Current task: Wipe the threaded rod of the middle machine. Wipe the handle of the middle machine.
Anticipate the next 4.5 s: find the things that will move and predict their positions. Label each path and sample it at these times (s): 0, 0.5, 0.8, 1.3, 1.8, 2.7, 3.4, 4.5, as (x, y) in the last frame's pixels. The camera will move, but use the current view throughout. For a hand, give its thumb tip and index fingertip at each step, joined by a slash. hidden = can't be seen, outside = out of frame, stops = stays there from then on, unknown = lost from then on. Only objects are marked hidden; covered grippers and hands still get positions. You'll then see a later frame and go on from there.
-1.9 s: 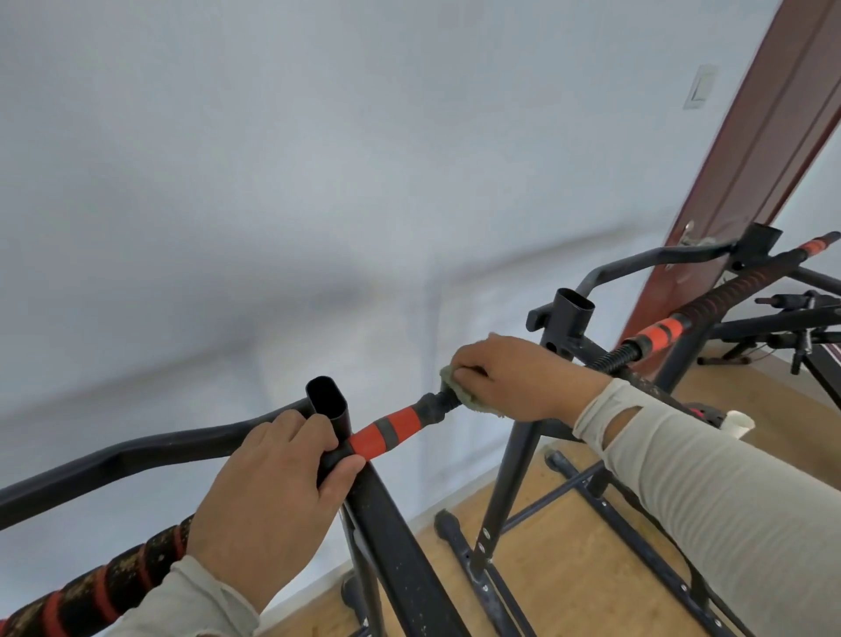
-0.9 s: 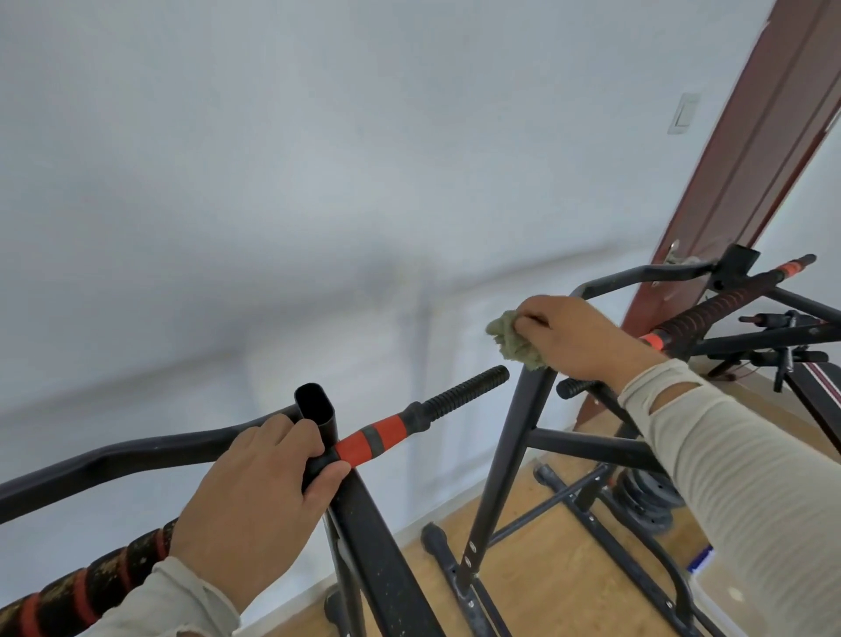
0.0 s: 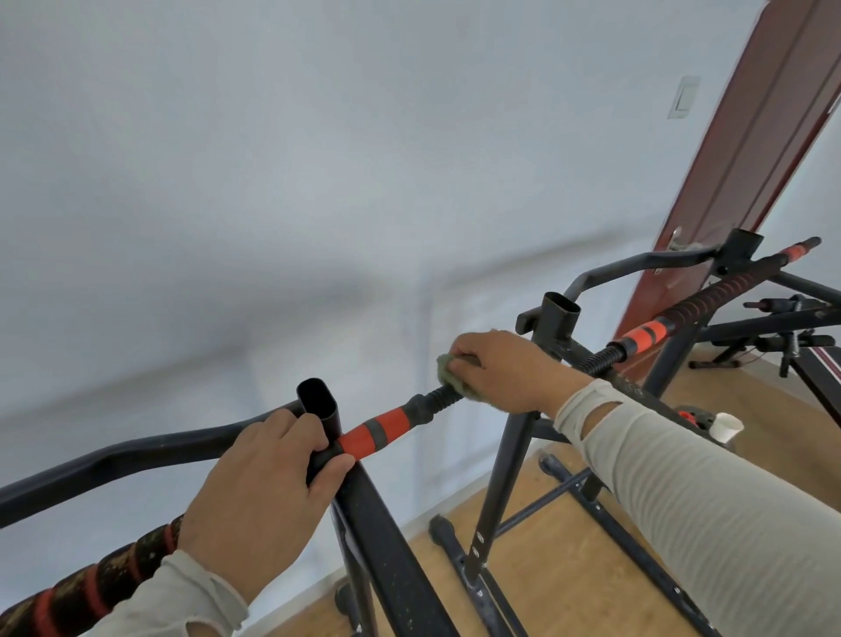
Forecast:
small green cloth: (453, 373) (411, 388) (480, 364) (488, 353) (495, 365) (435, 391) (477, 356) (246, 447)
black and red barbell bar with foam grip: (116, 578) (103, 587) (106, 586) (118, 575) (118, 573) (126, 563) (107, 580) outside
left hand: (347, 459)/(322, 467) (347, 456)/(322, 466) (347, 456)/(321, 464) (347, 461)/(323, 464) (352, 459)/(328, 462) (351, 463)/(325, 466) (350, 457)/(325, 464) outside
right hand: (451, 361)/(462, 379) (417, 374)/(431, 389) (481, 347)/(491, 359) (499, 348)/(489, 359) (507, 376)/(496, 376) (461, 397)/(444, 402) (491, 346)/(489, 357) (256, 421)/(245, 441)

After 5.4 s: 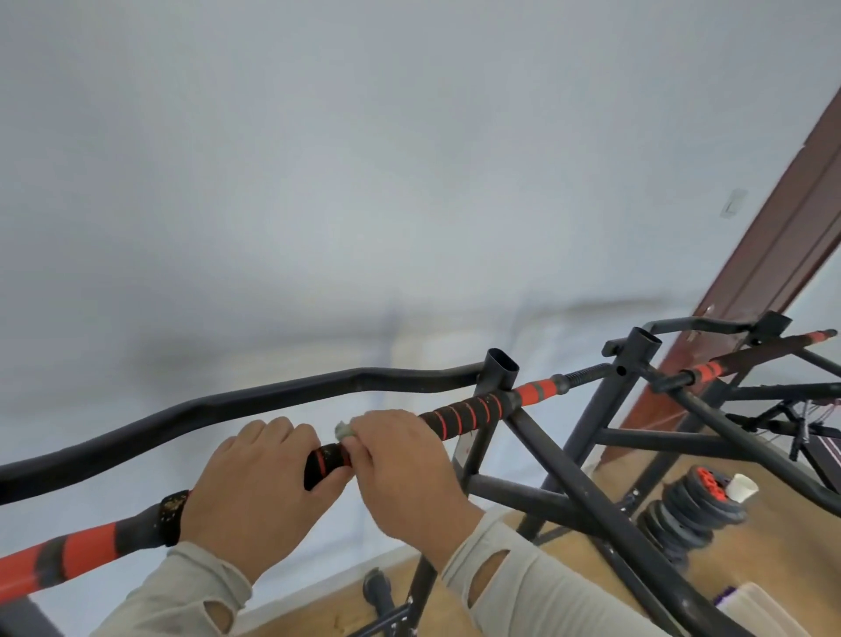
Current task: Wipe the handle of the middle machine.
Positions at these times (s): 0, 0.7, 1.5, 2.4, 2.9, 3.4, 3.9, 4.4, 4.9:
small green cloth: (344, 432) (434, 400) (390, 423) (417, 408) (467, 386) (475, 387) (357, 431) (355, 428) (334, 436)
left hand: (349, 465)/(310, 475) (352, 468)/(313, 464) (353, 467)/(316, 458) (352, 464)/(314, 456) (351, 466)/(311, 458) (352, 468)/(311, 465) (351, 470)/(310, 469) (348, 467)/(305, 468) (212, 539)/(188, 464)
right hand: (352, 433)/(345, 444) (452, 419)/(430, 408) (404, 440)/(385, 427) (440, 427)/(419, 427) (486, 408)/(461, 401) (502, 403)/(475, 403) (370, 430)/(371, 450) (368, 425)/(360, 441) (339, 436)/(333, 448)

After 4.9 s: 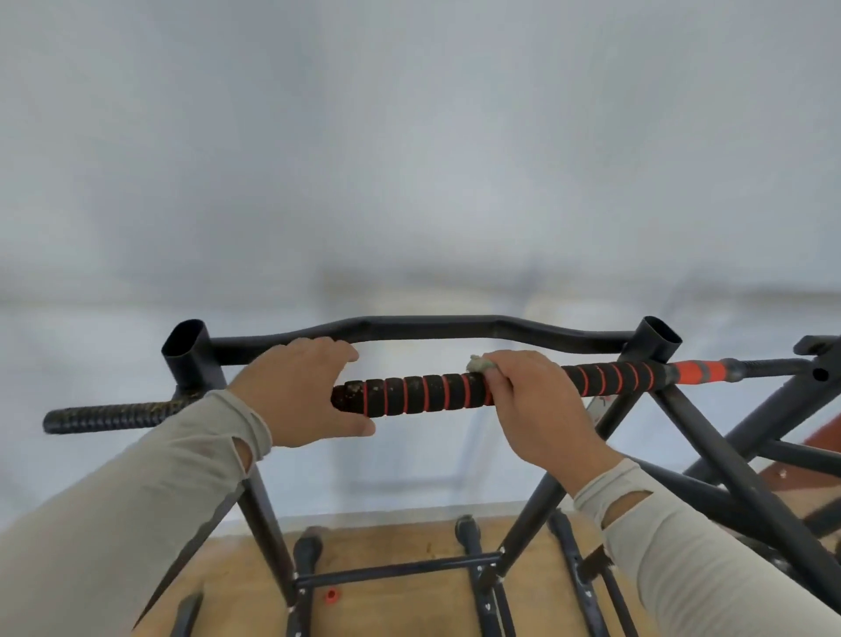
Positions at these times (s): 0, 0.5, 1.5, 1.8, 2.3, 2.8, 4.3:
small green cloth: (480, 365) (358, 373) (439, 366) (400, 371) (491, 366) (456, 371) (631, 356)
left hand: (380, 420)/(361, 362) (334, 395)/(325, 402) (343, 403)/(322, 405) (337, 402)/(325, 405) (339, 404)/(327, 404) (340, 402)/(330, 403) (362, 420)/(333, 400)
right hand: (486, 365)/(475, 377) (377, 398)/(365, 401) (465, 392)/(449, 385) (418, 393)/(403, 397) (504, 364)/(506, 363) (461, 375)/(465, 383) (666, 378)/(636, 364)

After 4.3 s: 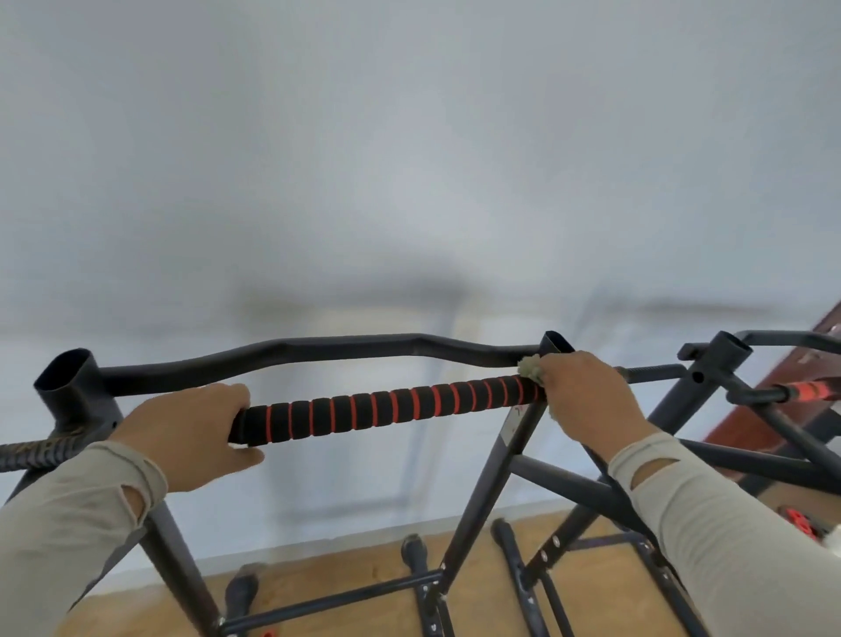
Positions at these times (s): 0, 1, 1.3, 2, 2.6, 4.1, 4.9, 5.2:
small green cloth: (530, 369) (534, 366) (470, 377) (445, 371) (273, 392) (517, 367) (533, 366) (461, 374)
left hand: (268, 445)/(237, 427) (309, 442)/(274, 428) (312, 438)/(274, 421) (306, 436)/(258, 398) (264, 417)/(245, 400) (284, 428)/(259, 417) (270, 427)/(245, 414) (275, 437)/(259, 393)
right hand: (558, 387)/(534, 376) (554, 380)/(539, 377) (478, 378)/(470, 389) (470, 395)/(448, 390) (293, 422)/(279, 411) (529, 383)/(520, 395) (546, 399)/(539, 382) (468, 380)/(458, 384)

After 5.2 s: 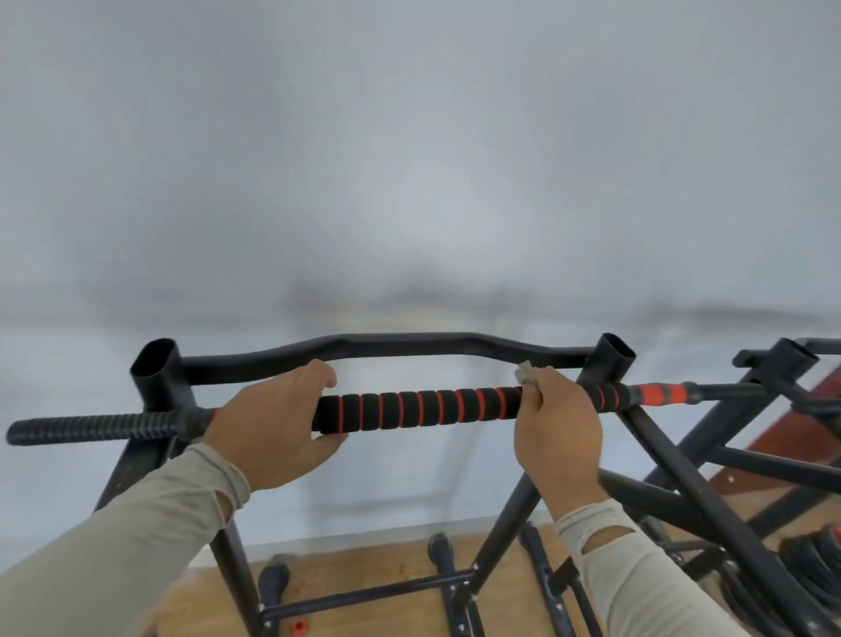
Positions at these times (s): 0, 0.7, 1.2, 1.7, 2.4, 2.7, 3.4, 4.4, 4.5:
small green cloth: (526, 374) (575, 368) (517, 372) (403, 391) (609, 385) (416, 386) (590, 378) (520, 378) (580, 371)
left hand: (345, 430)/(330, 386) (352, 424)/(327, 403) (357, 432)/(338, 399) (345, 429)/(321, 400) (353, 440)/(339, 385) (357, 433)/(337, 379) (348, 437)/(328, 416) (345, 426)/(316, 410) (344, 428)/(315, 413)
right hand: (533, 380)/(521, 384) (586, 409)/(578, 379) (522, 380)/(516, 378) (414, 427)/(401, 402) (615, 396)/(605, 396) (425, 402)/(412, 400) (609, 408)/(599, 404) (534, 419)/(518, 378) (594, 408)/(579, 384)

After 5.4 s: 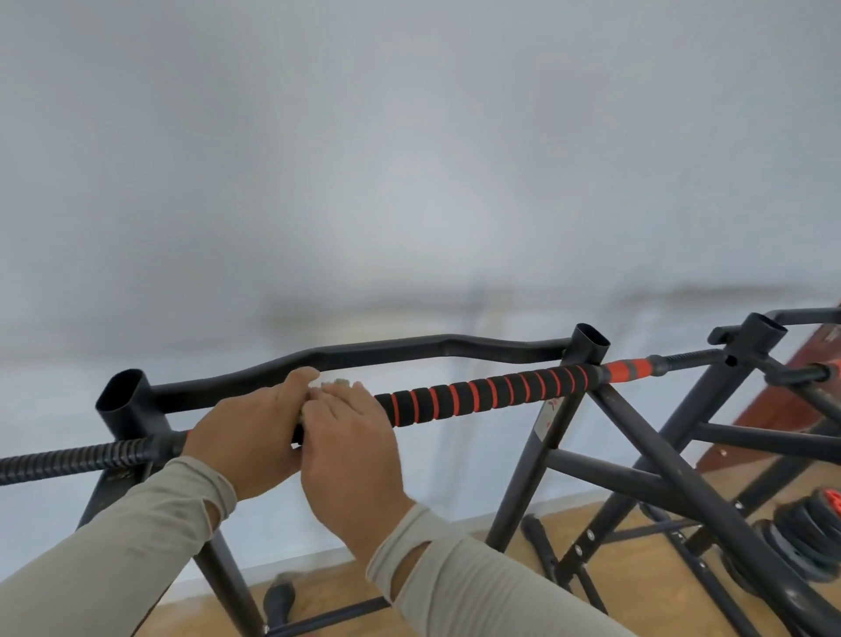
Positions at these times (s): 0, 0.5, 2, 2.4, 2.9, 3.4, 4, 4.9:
small green cloth: (328, 386) (538, 359) (566, 350) (502, 366) (317, 396) (467, 382) (562, 362) (532, 380)
left hand: (320, 433)/(319, 372) (320, 427)/(293, 417) (317, 434)/(292, 425) (325, 434)/(312, 413) (311, 431)/(299, 381) (320, 425)/(296, 414) (318, 423)/(313, 390) (322, 432)/(291, 424)
right hand: (314, 421)/(306, 425) (555, 400)/(539, 367) (580, 369)/(568, 365) (510, 376)/(502, 367) (305, 418)/(299, 412) (488, 403)/(478, 393) (560, 377)/(551, 370) (563, 399)/(553, 399)

